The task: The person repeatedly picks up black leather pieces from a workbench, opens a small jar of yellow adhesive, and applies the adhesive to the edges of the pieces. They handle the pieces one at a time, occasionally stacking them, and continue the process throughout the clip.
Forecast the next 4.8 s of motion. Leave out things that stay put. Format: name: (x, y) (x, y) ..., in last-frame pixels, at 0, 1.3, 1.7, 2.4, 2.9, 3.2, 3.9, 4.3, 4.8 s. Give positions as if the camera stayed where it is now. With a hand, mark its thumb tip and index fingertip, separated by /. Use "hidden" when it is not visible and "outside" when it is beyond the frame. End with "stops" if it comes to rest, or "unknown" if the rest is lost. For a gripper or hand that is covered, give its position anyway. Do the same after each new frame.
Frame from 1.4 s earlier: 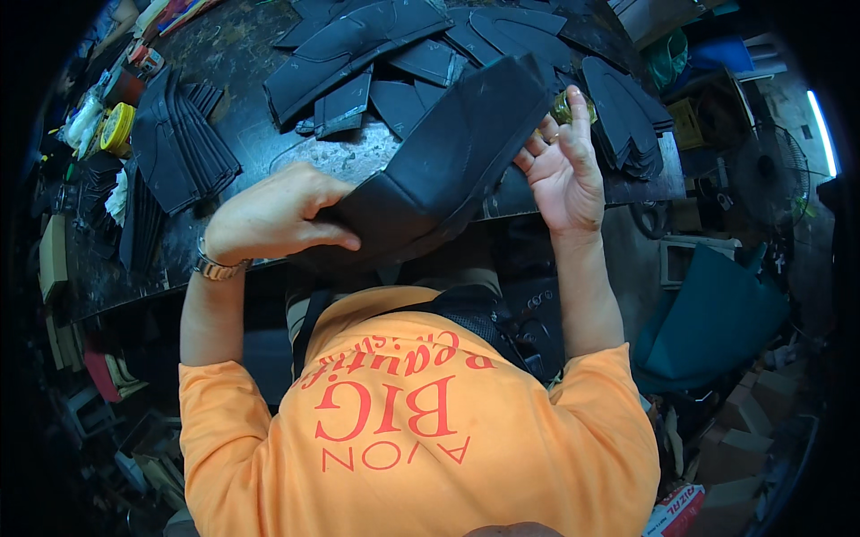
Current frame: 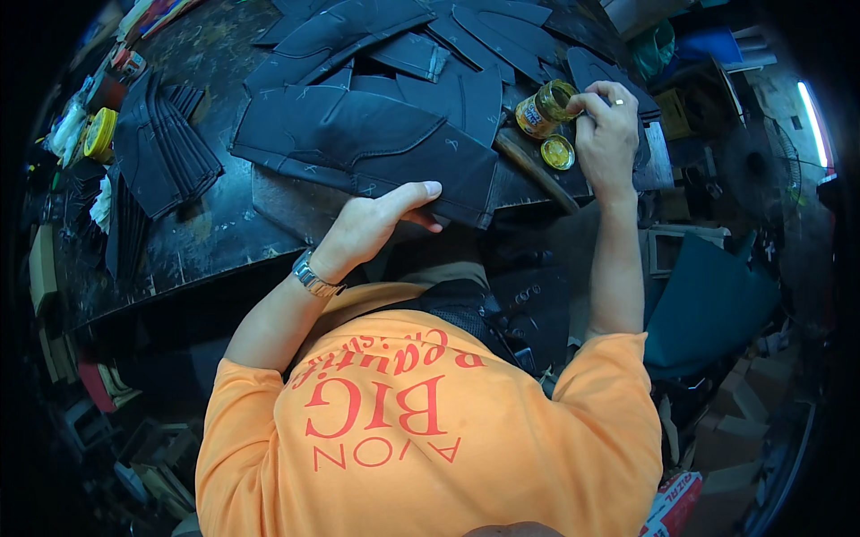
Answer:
long black leather piece: (365, 145) (353, 144) (329, 61) (368, 35) (363, 35) (363, 35) (354, 34) (305, 40) (296, 44)
loose pile of black leather pieces: (329, 54) (329, 54) (329, 54) (329, 54) (303, 85) (274, 72) (259, 72) (221, 70) (234, 78)
left hand: (420, 201)/(430, 199) (409, 165)/(427, 173) (397, 126)/(390, 123) (389, 57)/(372, 63) (324, 61)/(309, 64) (355, 85)/(354, 69) (342, 86)/(341, 66) (289, 88)/(286, 74) (310, 204)/(305, 187)
right hand: (583, 113)/(571, 101) (499, 210)/(470, 216) (504, 165)/(513, 136) (487, 159)/(512, 119) (485, 160)/(509, 121) (482, 144)/(501, 98) (360, 43)/outside (312, 47)/outside (420, 88)/(409, 5)

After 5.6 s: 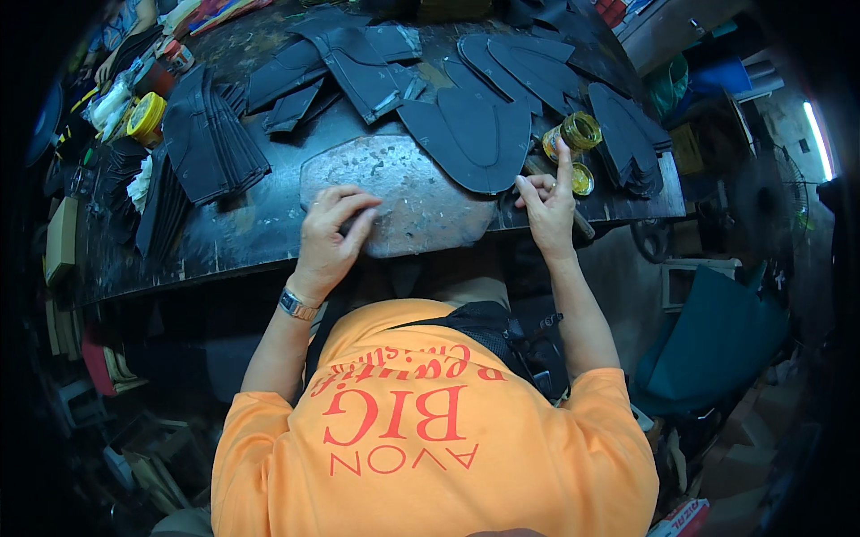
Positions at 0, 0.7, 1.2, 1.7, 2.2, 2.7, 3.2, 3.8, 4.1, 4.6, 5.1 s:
black shoe upper with teal lining: (473, 137) (468, 130) (469, 131) (436, 135) (435, 168) (438, 169) (473, 198) (478, 216) (455, 217) (466, 171) (512, 86)
left hand: (371, 216)/(374, 203) (496, 203)/(492, 156) (497, 180)/(494, 171) (342, 135)/(359, 113) (354, 173)/(367, 152) (356, 176)/(367, 154) (418, 261)/(438, 251) (415, 188)/(414, 158) (402, 162)/(407, 154) (366, 154)/(372, 136) (397, 209)/(399, 199)
right hand: (519, 181)/(556, 139) (510, 181)/(546, 138) (544, 188)/(588, 158) (548, 186)/(592, 159) (549, 187)/(590, 160) (549, 187)/(590, 160) (557, 160)/(548, 112) (514, 178)/(520, 129) (509, 198)/(511, 138) (531, 139)/(553, 80) (615, 116)/(651, 93)

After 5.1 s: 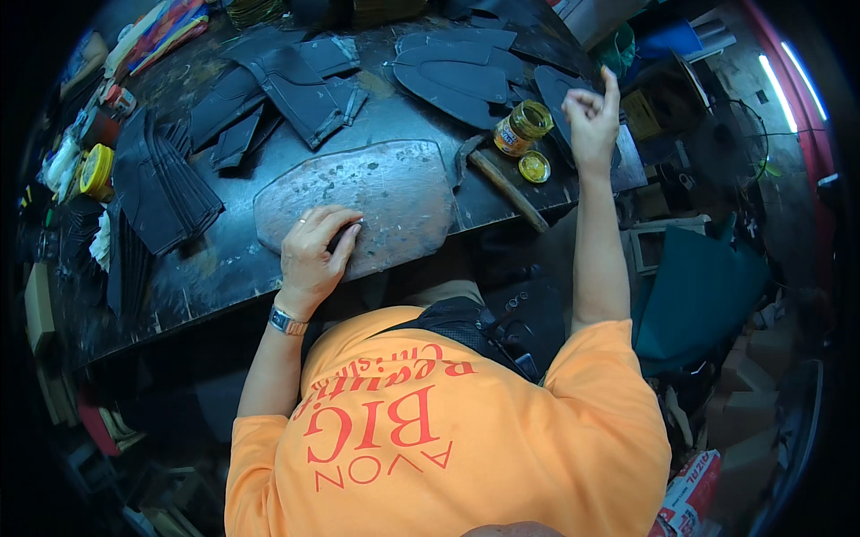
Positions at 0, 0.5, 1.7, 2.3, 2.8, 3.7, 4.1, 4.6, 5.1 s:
small glass jar of yellow adhesive: (523, 128) (523, 128) (507, 132) (509, 125) (522, 128) (554, 132) (557, 134) (554, 130) (550, 126)
yellow jar lid: (533, 166) (538, 165) (525, 125) (523, 123) (540, 116) (567, 115) (571, 118) (568, 113) (566, 109)
stack of oval black leather pieces: (556, 97) (556, 97) (556, 97) (556, 97) (592, 115) (600, 115) stops
left hand: (355, 227)/(355, 217) (355, 226)/(356, 215) (523, 151)/(511, 119) (520, 147)/(501, 117) (526, 150)/(510, 109) (559, 157)/(551, 122) (560, 165)/(557, 129) (563, 140)/(556, 119) (467, 223)/(469, 194)
right hand: (564, 98)/(600, 70) (522, 175)/(564, 135) (508, 100)/(511, 68) (517, 90)/(526, 74) (543, 141)/(557, 94) (556, 107)/(570, 84) (561, 113)/(563, 80) (561, 97)/(575, 70) (561, 107)/(581, 108)

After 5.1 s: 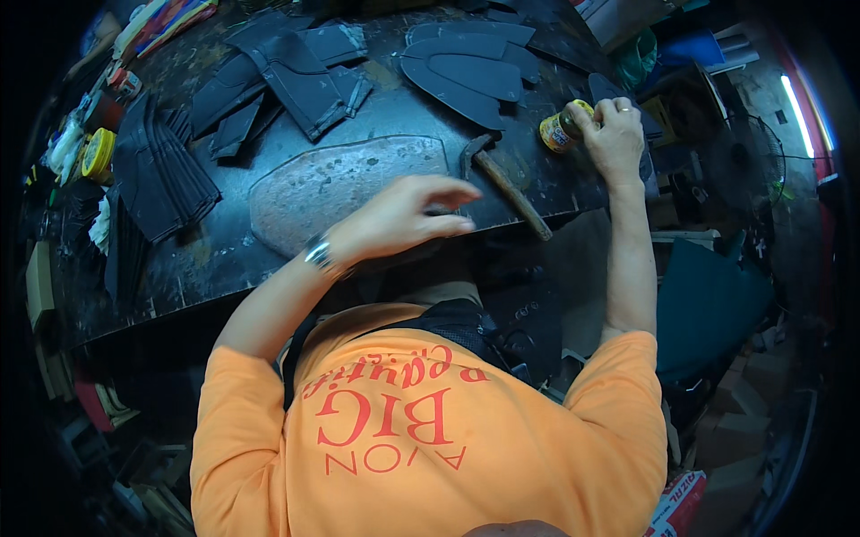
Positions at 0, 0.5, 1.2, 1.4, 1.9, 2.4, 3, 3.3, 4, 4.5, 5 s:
fanned stack of black leather pieces: (161, 172) (161, 172) (161, 172) (161, 172) (164, 167) (171, 159) (161, 179) (183, 202) (242, 223) (290, 194) (287, 195)
narrow stack of black leather pieces: (125, 255) (125, 255) (125, 255) (125, 255) (125, 255) (125, 255) (125, 255) (125, 255) (125, 255) (125, 255) (140, 188)
left hand: (466, 227)/(472, 196) (292, 239)/(285, 227) (179, 228)/(158, 221) (168, 212)/(142, 212) (165, 183)/(154, 180) (168, 168)/(165, 166) (154, 206)/(154, 190) (196, 248)/(185, 218) (266, 261)/(281, 234) (279, 255)/(284, 232) (155, 211)/(151, 173)
right hand: (576, 111)/(597, 113) (589, 129)/(598, 115) (490, 151)/(509, 113) (406, 183)/(404, 126) (402, 183)/(398, 130) (401, 183)/(392, 133) (401, 184)/(390, 135) (400, 187)/(399, 129) (385, 213)/(372, 124) (391, 189)/(400, 105) (392, 190)/(400, 110)

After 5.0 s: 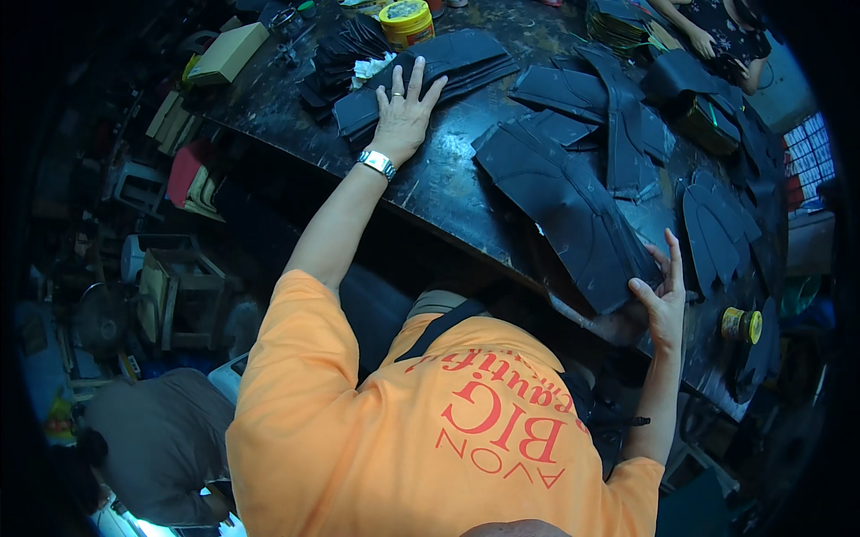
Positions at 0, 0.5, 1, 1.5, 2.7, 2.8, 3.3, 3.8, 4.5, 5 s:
black shoe upper with teal lining: (715, 239) (715, 239) (715, 239) (715, 239) (692, 226) (693, 228) (702, 230) (724, 238) (715, 234) (728, 240)
small glass jar of yellow adhesive: (738, 325) (738, 325) (738, 325) (740, 309) (665, 224) (664, 223) (664, 226) (665, 225) (665, 225) (684, 232)
yellow jar lid: (755, 326) (755, 326) (755, 326) (760, 317) (683, 215) (682, 216) (683, 217) (683, 217) (682, 215) (700, 225)
fanned stack of black leather pieces: (570, 217) (571, 221) (587, 234) (554, 213) (526, 199) stops
narrow stack of black leather pieces: (427, 81) (417, 61) stops
overlapping pile of black shoe uppers: (734, 208) (734, 208) (734, 208) (734, 208) (734, 208) (734, 208) (734, 208) (734, 208) (740, 209) (753, 222)
left hand: (418, 108)/(445, 79) (419, 86)/(433, 57) (574, 276)/(637, 237) (543, 258)/(602, 215) (656, 243)/(664, 195) (658, 239)/(665, 199) (659, 237)/(663, 200) (664, 242)/(670, 199) (662, 240)/(667, 201) (679, 251)/(681, 206)
right hand: (629, 281)/(667, 230) (626, 273)/(671, 229) (741, 323)/(783, 329) (742, 307)/(785, 312) (715, 241)/(751, 248) (714, 242)/(750, 248) (725, 242)/(758, 255) (734, 262)/(760, 279) (724, 245)/(761, 260) (737, 251)/(773, 237)

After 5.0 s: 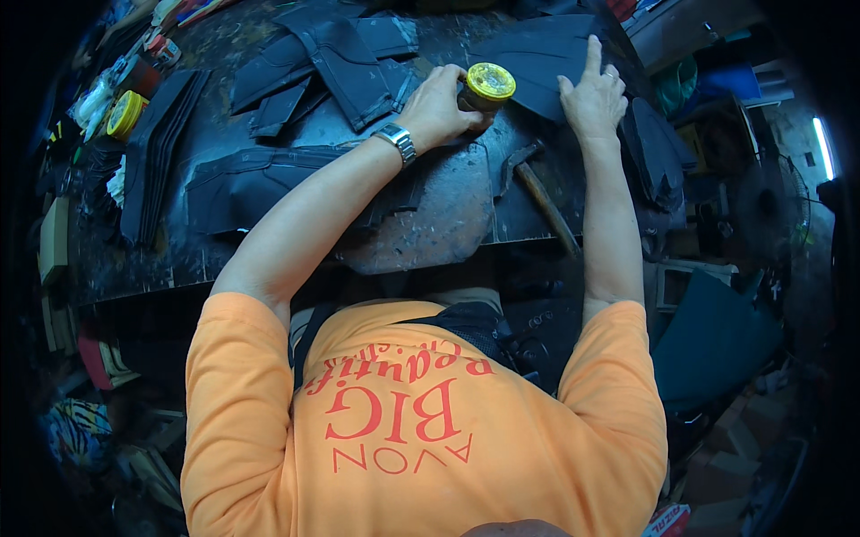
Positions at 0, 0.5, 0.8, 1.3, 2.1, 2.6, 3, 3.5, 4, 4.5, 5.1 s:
small glass jar of yellow adhesive: (481, 98) (472, 100) (474, 100) (477, 99) (475, 101) (491, 99) (491, 153) (510, 161) (458, 87) (467, 94) (464, 101)
yellow jar lid: (490, 81) (480, 77) (481, 77) (487, 77) (485, 80) (518, 72) (534, 104) (575, 138) (665, 198) (567, 165) hidden
overlapping pile of black shoe uppers: (544, 35) (579, 68) stops
left hand: (486, 119)/(462, 77) (488, 124)/(464, 94) (489, 123)/(467, 93) (491, 124)/(473, 97) (489, 134)/(471, 97) (504, 141)/(493, 100) (499, 180)/(500, 156) (501, 204)/(515, 160) (466, 125)/(458, 76) (475, 130)/(459, 81) (330, 214)/(330, 167)
right hand: (563, 77)/(596, 39) (454, 86)/(472, 30) (463, 91)/(453, 34) (470, 91)/(461, 31) (464, 88)/(470, 32) (497, 70)/(500, 13) (508, 100)/(506, 30) (606, 112)/(579, 70) (682, 204)/(674, 187) (575, 150)/(599, 132) (515, 90)/(501, 83)

